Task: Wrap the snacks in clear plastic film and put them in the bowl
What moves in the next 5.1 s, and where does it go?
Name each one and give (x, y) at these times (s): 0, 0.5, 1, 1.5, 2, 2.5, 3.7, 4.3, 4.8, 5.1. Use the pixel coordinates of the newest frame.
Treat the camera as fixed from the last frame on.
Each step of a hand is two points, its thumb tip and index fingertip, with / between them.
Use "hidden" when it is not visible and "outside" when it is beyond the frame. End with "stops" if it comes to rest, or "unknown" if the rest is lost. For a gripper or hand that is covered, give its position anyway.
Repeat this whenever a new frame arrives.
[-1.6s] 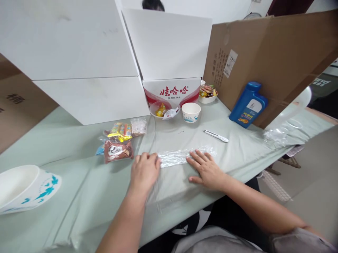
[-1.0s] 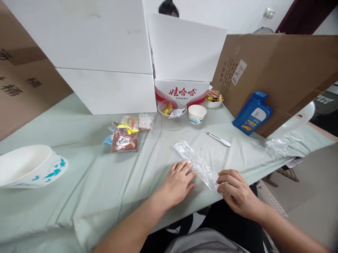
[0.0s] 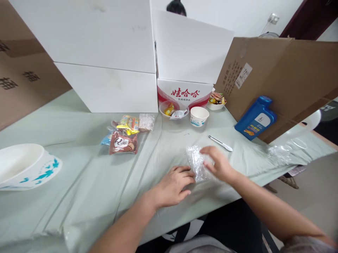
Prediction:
clear plastic film: (196, 163) (196, 172) (192, 166) (191, 170) hidden hidden hidden hidden hidden hidden
clear plastic film: (146, 122) (146, 122) (146, 122) (146, 122) (146, 122) (145, 126) (189, 160) (187, 159) (186, 158) (183, 157)
small pale orange snack packet: (146, 122) (146, 122) (146, 122) (146, 122) (146, 122) (145, 126) (189, 160) (187, 159) (183, 159) (184, 160)
white utility knife: (221, 143) (221, 143) (221, 143) (221, 143) (221, 143) (221, 143) (198, 158) (232, 156) stops
left hand: (188, 188)/(196, 184) (186, 177)/(194, 176) (184, 173)/(192, 170) (183, 171)/(187, 172) (183, 171)/(185, 174) (185, 174)/(185, 174) (180, 164)/(182, 165) (174, 162)/(175, 159) (155, 164)/(163, 162) (159, 156)/(159, 145)
right hand: (202, 163)/(198, 153) (207, 189)/(197, 184) (193, 160)/(192, 157) (199, 175)/(192, 172) (197, 104)/(196, 106) (146, 133)/(142, 124) (209, 163)/(199, 156) (201, 161)/(199, 150) (212, 151)/(209, 151) (208, 152)/(204, 142)

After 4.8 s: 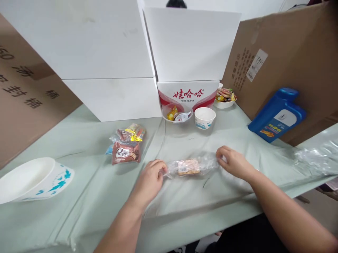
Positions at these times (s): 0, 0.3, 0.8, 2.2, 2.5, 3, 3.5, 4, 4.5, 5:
clear plastic film: (191, 167) (185, 168) (184, 184) (188, 187) (192, 188) (194, 182) (195, 174) (194, 176) (190, 178) (188, 171)
small pale orange snack packet: (188, 167) (189, 168) (189, 168) (179, 110) stops
left hand: (157, 173)/(166, 172) (159, 167)/(158, 154) (179, 205)/(179, 204) (182, 103)/(177, 100) (198, 174)/(202, 168) (182, 207)/(182, 196) (174, 203)/(177, 207) (163, 204)/(171, 204) (166, 166)/(164, 159) (160, 162)/(161, 155)
right hand: (221, 157)/(218, 158) (215, 161)/(210, 149) (208, 204)/(211, 205) (199, 195)/(194, 163) (198, 199)/(194, 163) (207, 171)/(201, 160) (218, 185)/(209, 172) (232, 208)/(226, 214) (215, 160)/(211, 160) (214, 153)/(210, 151)

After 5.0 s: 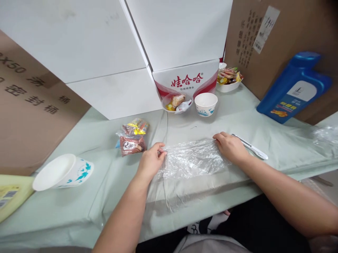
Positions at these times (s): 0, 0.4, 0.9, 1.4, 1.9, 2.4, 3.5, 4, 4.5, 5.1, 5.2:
clear plastic film: (191, 159) (190, 159) (192, 156) (193, 157) (190, 158) (193, 154) (193, 157) (212, 171) (209, 171) (200, 170) (202, 165)
left hand: (164, 152)/(164, 146) (172, 160)/(173, 153) (172, 181)/(173, 174) (161, 158)/(161, 161) (170, 157)/(172, 152) (173, 163)/(171, 156) (190, 175)/(193, 162) (196, 190)/(211, 191) (201, 188)/(203, 174) (202, 196)/(202, 169) (202, 192)/(200, 160)
right hand: (217, 140)/(214, 138) (208, 160)/(203, 152) (220, 171)/(216, 163) (223, 148)/(222, 151) (207, 161)/(204, 147) (224, 153)/(216, 149) (226, 175)/(220, 180) (208, 154)/(206, 153) (204, 151)/(201, 147) (206, 185)/(205, 186) (206, 175)/(204, 177)

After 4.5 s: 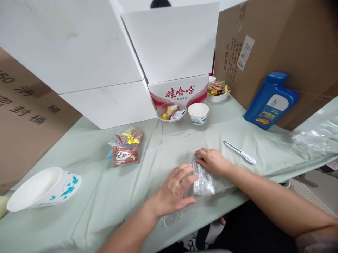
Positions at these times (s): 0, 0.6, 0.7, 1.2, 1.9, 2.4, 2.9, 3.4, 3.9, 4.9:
clear plastic film: (203, 179) (194, 177) (196, 172) (195, 170) (198, 173) (198, 94) hidden hidden hidden hidden
clear plastic film: (129, 136) (129, 136) (129, 136) (129, 136) (129, 136) (129, 136) (129, 136) (131, 137) (196, 158) (186, 153)
bunch of yellow snack sticks: (130, 136) (130, 136) (130, 136) (130, 136) (130, 136) (130, 136) (130, 136) (131, 137) (196, 160) (184, 155)
white utility knife: (240, 153) (240, 153) (240, 153) (240, 153) (240, 153) (240, 153) (240, 153) (226, 145) (206, 149) (243, 148)
left hand: (195, 196)/(197, 181) (197, 203)/(196, 177) (196, 200)/(194, 167) (190, 186)/(193, 176) (191, 183)/(198, 176) (193, 103)/(194, 100) (196, 129)/(195, 122) (136, 138)/(130, 136) (180, 173)/(188, 175) (156, 154)/(155, 153)
right hand: (198, 158)/(196, 155) (200, 193)/(199, 194) (200, 182)/(199, 185) (197, 167)/(195, 161) (212, 171)/(214, 171) (204, 171)/(205, 163) (210, 167)/(210, 161) (231, 147)/(227, 148) (209, 152)/(202, 150) (216, 142)/(213, 139)

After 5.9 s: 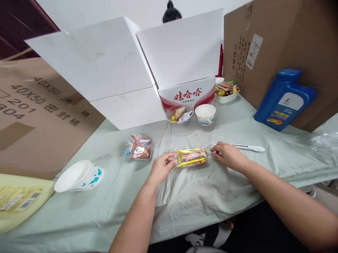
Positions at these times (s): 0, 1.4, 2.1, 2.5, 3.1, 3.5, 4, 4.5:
clear plastic film: (192, 156) (200, 164) (195, 160) (193, 156) (190, 158) (184, 163) (187, 165) (188, 166)
bunch of yellow snack sticks: (191, 157) (189, 167) (214, 140) (182, 102) (177, 115) stops
left hand: (176, 159)/(174, 155) (182, 169)/(182, 161) (186, 187)/(190, 171) (188, 185)/(189, 172) (178, 173)/(176, 167) (170, 179)/(173, 180) (179, 170)/(183, 162) (167, 174)/(164, 175)
right hand: (214, 152)/(211, 151) (192, 179)/(187, 158) (206, 143)/(208, 140) (172, 105)/(179, 97) (180, 123)/(181, 118) (204, 167)/(201, 153) (200, 183)/(195, 157) (208, 160)/(205, 160)

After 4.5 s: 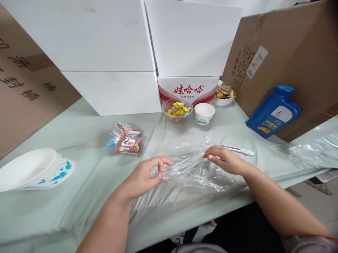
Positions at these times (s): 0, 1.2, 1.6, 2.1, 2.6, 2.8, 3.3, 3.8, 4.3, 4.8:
clear plastic film: (193, 165) (179, 159) (184, 159) (187, 162) (186, 160) (187, 158) (187, 158) (186, 158) (193, 171) (194, 168)
left hand: (163, 172)/(159, 173) (150, 161)/(150, 160) (174, 170)/(176, 158) (175, 175)/(177, 157) (170, 183)/(169, 179) (159, 178)/(163, 179) (159, 156)/(157, 156) (156, 153)/(157, 152) (183, 179)/(188, 165) (194, 204)/(204, 184)
right hand: (207, 160)/(202, 159) (206, 148)/(204, 149) (207, 147)/(206, 146) (208, 180)/(205, 171) (217, 166)/(216, 170) (222, 164)/(216, 168) (215, 152)/(213, 154) (214, 151)/(213, 150) (222, 175)/(210, 170) (200, 149)/(192, 151)

